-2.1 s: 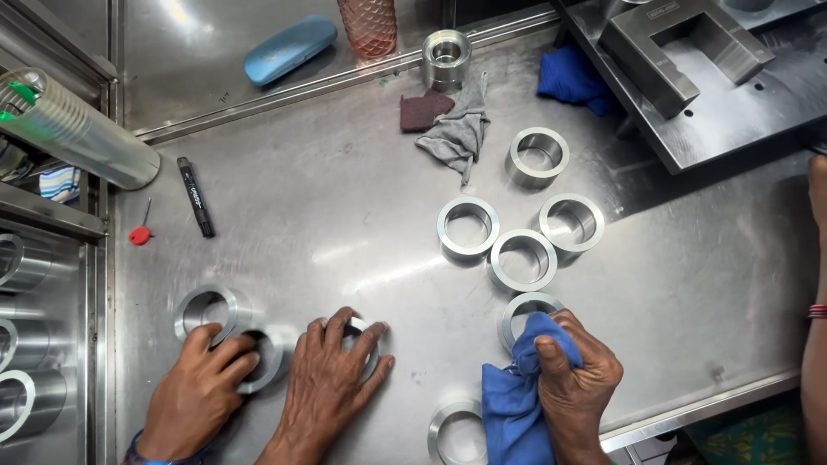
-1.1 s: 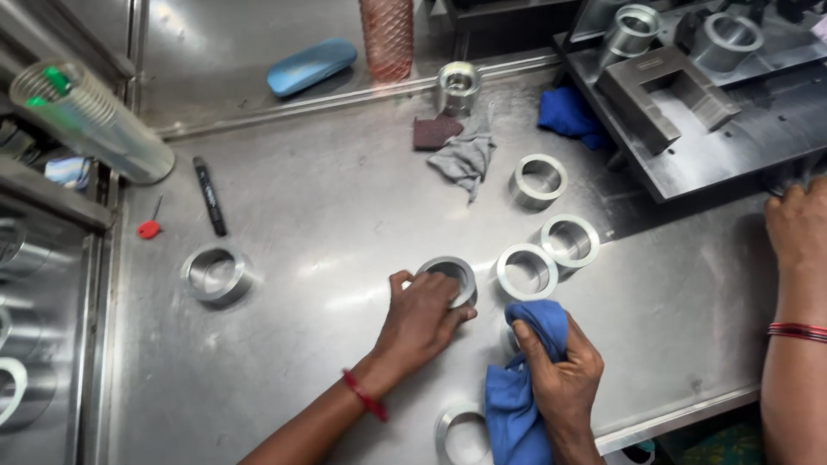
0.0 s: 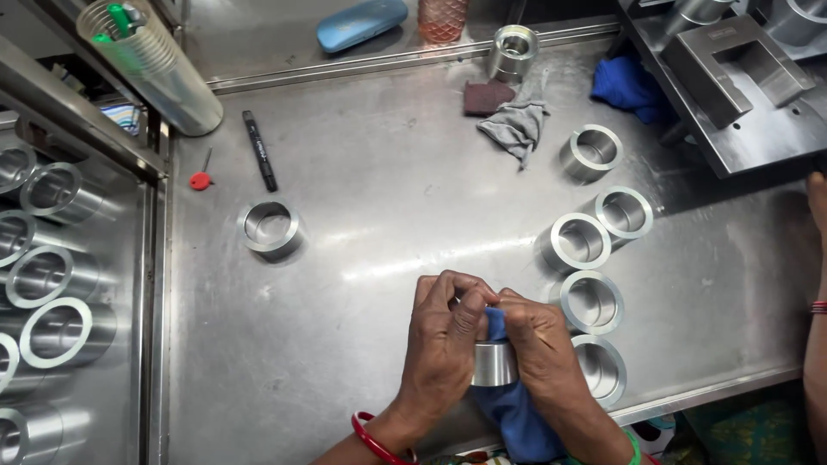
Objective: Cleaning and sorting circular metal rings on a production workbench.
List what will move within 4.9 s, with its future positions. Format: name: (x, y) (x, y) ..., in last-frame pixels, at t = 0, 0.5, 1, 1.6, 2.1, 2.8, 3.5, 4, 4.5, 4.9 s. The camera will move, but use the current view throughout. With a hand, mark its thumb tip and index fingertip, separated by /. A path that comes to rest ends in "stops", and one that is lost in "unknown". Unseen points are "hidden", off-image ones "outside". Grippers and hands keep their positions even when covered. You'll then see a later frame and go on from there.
blue cloth with white print: (514, 407) (525, 381) (656, 373) (709, 395) (551, 366) (508, 389) (687, 391) outside (514, 330) (489, 377)
shiny metal ring: (492, 363) (486, 323) (363, 308) (281, 290) stops
shiny metal ring: (500, 396) (500, 396) (500, 396) (510, 386) (480, 378) (484, 391) (361, 369) (303, 360) stops
shiny metal ring: (594, 369) (594, 369) (594, 369) (594, 369) (594, 369) (594, 369) (594, 369) (585, 366) (495, 385) (468, 436)
left hand: (481, 297)/(486, 336) (432, 284)/(489, 286) (381, 312)/(373, 289) (526, 444)/(505, 424) (439, 343)/(456, 348) (439, 318)/(478, 333) (394, 388)/(384, 350) (569, 407)/(581, 391) (476, 350)/(491, 369) (414, 345)/(465, 363)
right hand: (510, 308)/(485, 331) (508, 334)/(514, 324) (726, 357)/(683, 349) (804, 460)/(747, 350) (495, 351)/(492, 329) (525, 328)/(482, 364) (732, 379)/(727, 365) (712, 225)/(710, 220) (493, 360)/(499, 327) (515, 347)/(496, 385)

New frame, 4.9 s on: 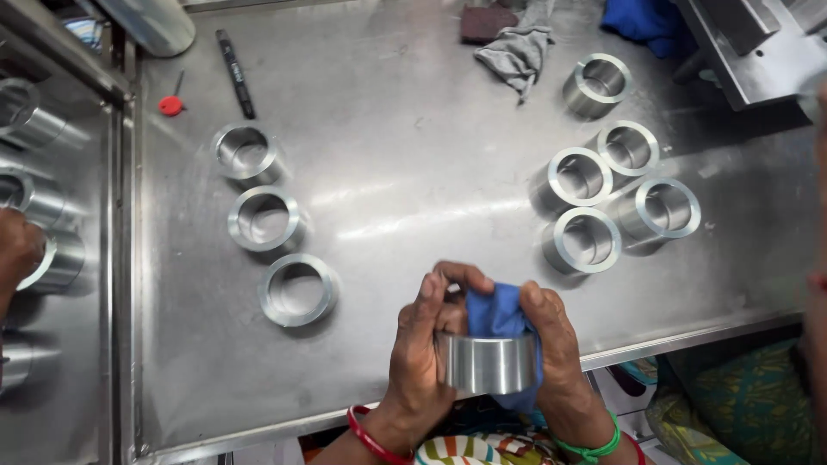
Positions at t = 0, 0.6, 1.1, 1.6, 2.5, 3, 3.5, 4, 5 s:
blue cloth with white print: (499, 316) (478, 313) (622, 325) (684, 325) (514, 342) (503, 347) (532, 338) (584, 328) (535, 312)
shiny metal ring: (486, 363) (437, 324) (386, 271) (354, 243) stops
shiny metal ring: (583, 240) (583, 240) (583, 240) (601, 245) (502, 360) (483, 354) (473, 304) (423, 187) (390, 187)
shiny metal ring: (575, 180) (575, 180) (575, 180) (575, 180) (575, 180) (575, 180) (575, 180) (575, 180) (504, 299)
left hand: (426, 278)/(478, 298) (384, 283)/(431, 288) (426, 300)/(418, 259) (581, 286)/(590, 264) (478, 296)/(491, 290) (436, 278)/(477, 306) (471, 281)/(478, 264) (448, 214)/(458, 177) (471, 257)/(481, 276)
right hand: (528, 287)/(505, 325) (501, 284)/(466, 306) (666, 286)/(664, 285) (689, 318)/(730, 273) (521, 295)/(492, 307) (526, 284)/(488, 317) (537, 333)/(536, 312) (642, 301)/(626, 307) (536, 268)/(532, 233)

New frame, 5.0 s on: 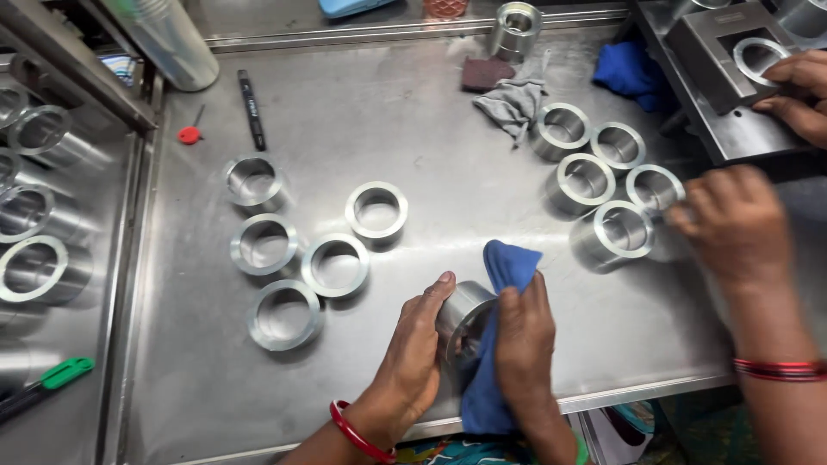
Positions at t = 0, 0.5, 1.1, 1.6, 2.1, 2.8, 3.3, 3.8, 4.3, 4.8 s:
blue cloth with white print: (498, 336) (469, 397) (456, 364) (540, 349) (565, 386) (553, 352) (485, 334) (475, 373) (474, 412) (496, 401)
shiny metal ring: (468, 323) (458, 361) (425, 325) (436, 307) (386, 240) (368, 215) stops
shiny metal ring: (581, 183) (581, 183) (581, 183) (581, 183) (581, 183) (538, 213) (438, 305) (423, 329) (453, 356) (491, 329)
left hand: (442, 283)/(454, 302) (427, 304)/(464, 323) (379, 288)/(440, 284) (474, 326)/(474, 274) (411, 260)/(400, 236) (555, 244)/(544, 228) (407, 266)/(419, 287) (389, 296)/(412, 301) (454, 293)/(467, 320) (434, 281)/(486, 292)
right hand: (497, 293)/(497, 260) (506, 298)/(457, 326) (454, 342)/(467, 331) (629, 304)/(576, 301) (694, 266)/(687, 249) (670, 278)/(677, 255) (488, 364)/(475, 321) (483, 310)/(468, 279) (483, 313)/(478, 340) (550, 321)/(503, 340)

